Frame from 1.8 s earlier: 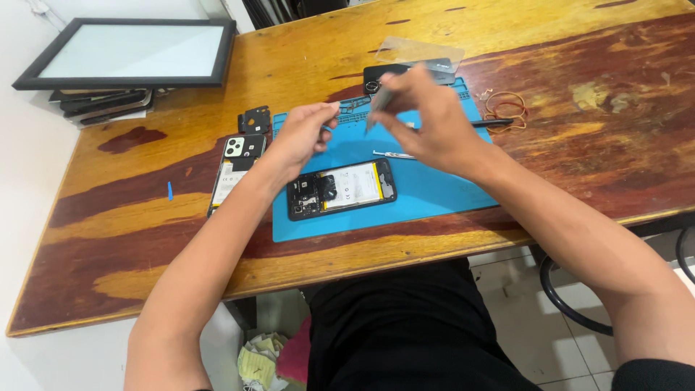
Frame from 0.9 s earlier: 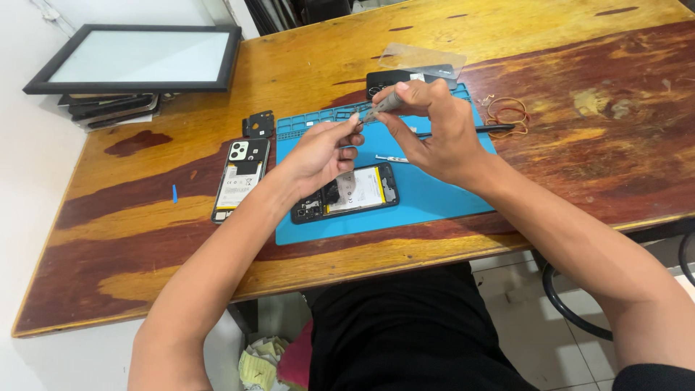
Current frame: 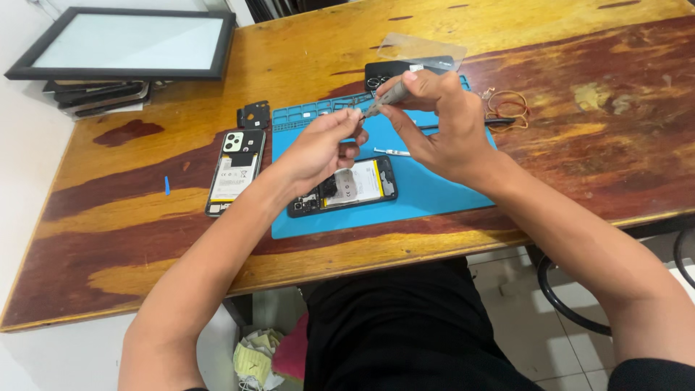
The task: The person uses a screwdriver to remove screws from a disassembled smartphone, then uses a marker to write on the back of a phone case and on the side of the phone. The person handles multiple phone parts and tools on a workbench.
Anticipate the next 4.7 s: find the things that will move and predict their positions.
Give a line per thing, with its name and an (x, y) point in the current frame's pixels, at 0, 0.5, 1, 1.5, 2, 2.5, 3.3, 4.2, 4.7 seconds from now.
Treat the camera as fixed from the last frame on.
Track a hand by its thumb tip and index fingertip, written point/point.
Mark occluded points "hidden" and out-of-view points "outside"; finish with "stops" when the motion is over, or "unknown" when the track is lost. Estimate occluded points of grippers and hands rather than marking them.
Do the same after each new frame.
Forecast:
gray precision screwdriver: (389, 97) (404, 133) (384, 156) (384, 164) (385, 161) (381, 168) (383, 167) (402, 127) (403, 127)
left hand: (357, 111)/(362, 129) (378, 188)/(381, 184) (369, 204)/(381, 194) (336, 126)/(340, 113) (351, 121)/(343, 121) (342, 112)/(335, 125) (369, 129)/(368, 152) stops
right hand: (382, 108)/(405, 76) (401, 144)/(414, 107) (385, 170)/(380, 137) (393, 180)/(385, 150) (384, 180)/(385, 146) (383, 190)/(381, 161) (383, 186)/(380, 152) (397, 140)/(420, 110) (397, 141)/(420, 109)

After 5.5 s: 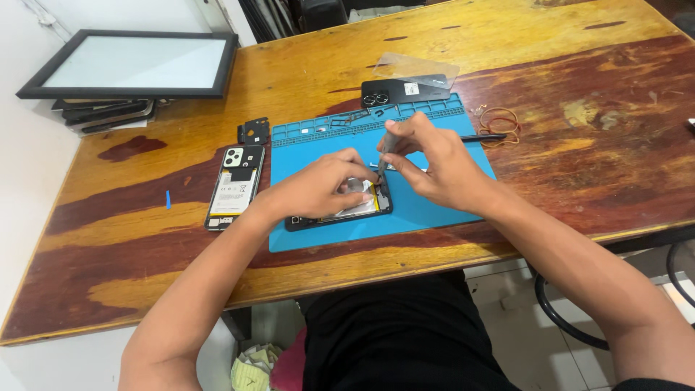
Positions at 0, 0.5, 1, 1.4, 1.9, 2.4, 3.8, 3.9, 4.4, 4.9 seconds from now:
gray precision screwdriver: (387, 149) (382, 150) (378, 154) (383, 150) (377, 150) (375, 152) (391, 174) (386, 180) (383, 176) (413, 135)
left hand: (366, 201)/(378, 183) (364, 200)/(373, 183) (346, 160)/(354, 148) (351, 142)/(354, 128) (359, 136)/(355, 132) (348, 116)/(337, 123) (363, 137)/(360, 148) (361, 135)/(361, 148) (354, 126)/(361, 145) (366, 135)/(370, 157)
right hand: (388, 159)/(389, 128) (384, 163)/(383, 136) (384, 168)/(379, 139) (388, 165)/(387, 141) (382, 167)/(380, 141) (377, 175)/(374, 136) (382, 196)/(383, 157) (386, 201)/(383, 160) (386, 194)/(382, 163) (410, 148)/(443, 116)

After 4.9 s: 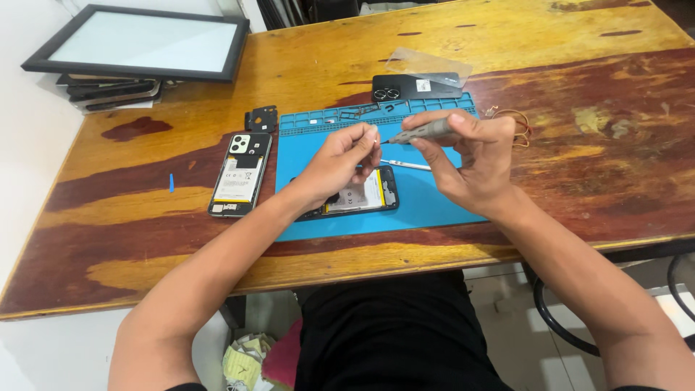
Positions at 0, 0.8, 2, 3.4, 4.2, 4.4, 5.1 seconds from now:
gray precision screwdriver: (424, 131) (414, 126) (282, 139) (280, 148) (418, 68) stops
left hand: (374, 130)/(376, 152) (377, 137)/(378, 158) (288, 181)/(296, 183) (247, 146)/(259, 139) (356, 134)/(362, 123) (360, 128)/(363, 124) (366, 127)/(360, 123)
right hand: (418, 145)/(456, 114) (408, 137)/(438, 109) (281, 149)/(276, 120) (281, 160)/(276, 132) (412, 72)/(431, 39) stops

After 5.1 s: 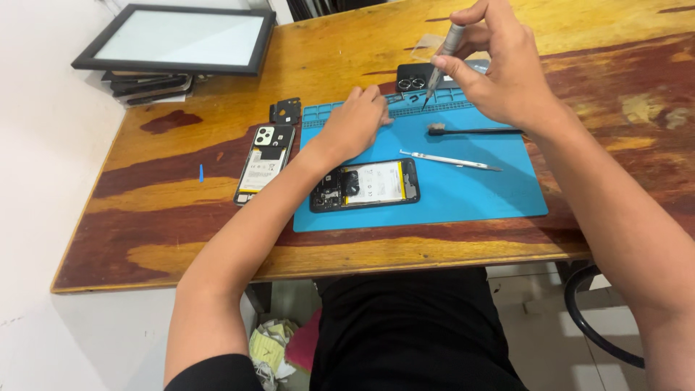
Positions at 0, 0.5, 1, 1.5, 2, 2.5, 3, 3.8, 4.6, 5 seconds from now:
gray precision screwdriver: (444, 56) (433, 61) (412, 79) (414, 78) (358, 123) (313, 171) (303, 171) (289, 186) (299, 182) (360, 78)
left hand: (391, 118)/(384, 114) (375, 87)/(368, 114) (371, 82)/(373, 107) (374, 87)/(375, 110) (325, 179)/(330, 175) (323, 218)/(322, 199) (281, 161)/(290, 144) (386, 127)/(393, 119) (337, 83)/(334, 89) (305, 76)/(312, 99)
right hand: (441, 59)/(466, 27) (425, 66)/(455, 40) (408, 86)/(440, 65) (410, 86)/(437, 61) (362, 126)/(378, 96) (312, 181)/(306, 153) (309, 185)/(296, 157) (299, 206)/(273, 176) (306, 197)/(283, 166) (354, 92)/(372, 46)

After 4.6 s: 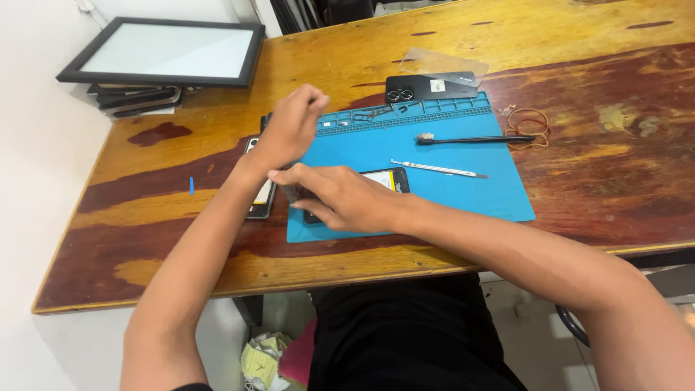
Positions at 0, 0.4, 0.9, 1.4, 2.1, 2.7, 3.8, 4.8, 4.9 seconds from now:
gray precision screwdriver: (291, 192) (350, 90) (349, 93) (349, 91) (332, 138) (325, 143) (359, 81) (389, 121) (389, 118)
left hand: (327, 94)/(324, 100) (295, 88)/(302, 110) (316, 101)/(321, 124) (321, 107)/(324, 129) (326, 178)/(331, 179) (317, 166)/(318, 168) (314, 154)/(316, 144) (320, 158)/(319, 147) (321, 155)/(320, 145)
right hand: (298, 208)/(275, 177) (344, 103)/(361, 60) (345, 103)/(366, 69) (346, 101)/(363, 66) (333, 153)/(324, 118) (326, 166)/(315, 128) (352, 98)/(336, 59) (389, 133)/(390, 118) (387, 134)/(386, 123)

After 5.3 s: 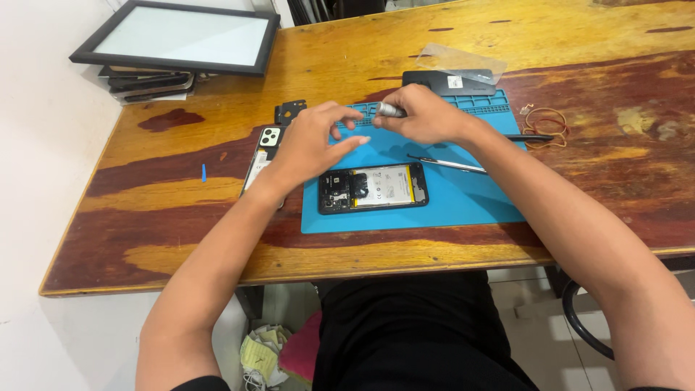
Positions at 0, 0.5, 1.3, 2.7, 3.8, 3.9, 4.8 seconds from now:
gray precision screwdriver: (393, 111) (390, 106) (376, 77) (378, 87) (340, 159) (340, 163) (340, 167)
left hand: (365, 142)/(360, 118) (361, 128)/(361, 119) (332, 93)/(342, 104) (337, 106)/(344, 120) (344, 203)/(338, 197) (347, 204)/(329, 196) (343, 205)/(325, 197)
right hand: (372, 124)/(388, 129) (362, 120)/(366, 129) (368, 91)/(377, 66) (365, 95)/(382, 65) (338, 170)/(333, 132) (336, 175)/(330, 140) (335, 178)/(333, 146)

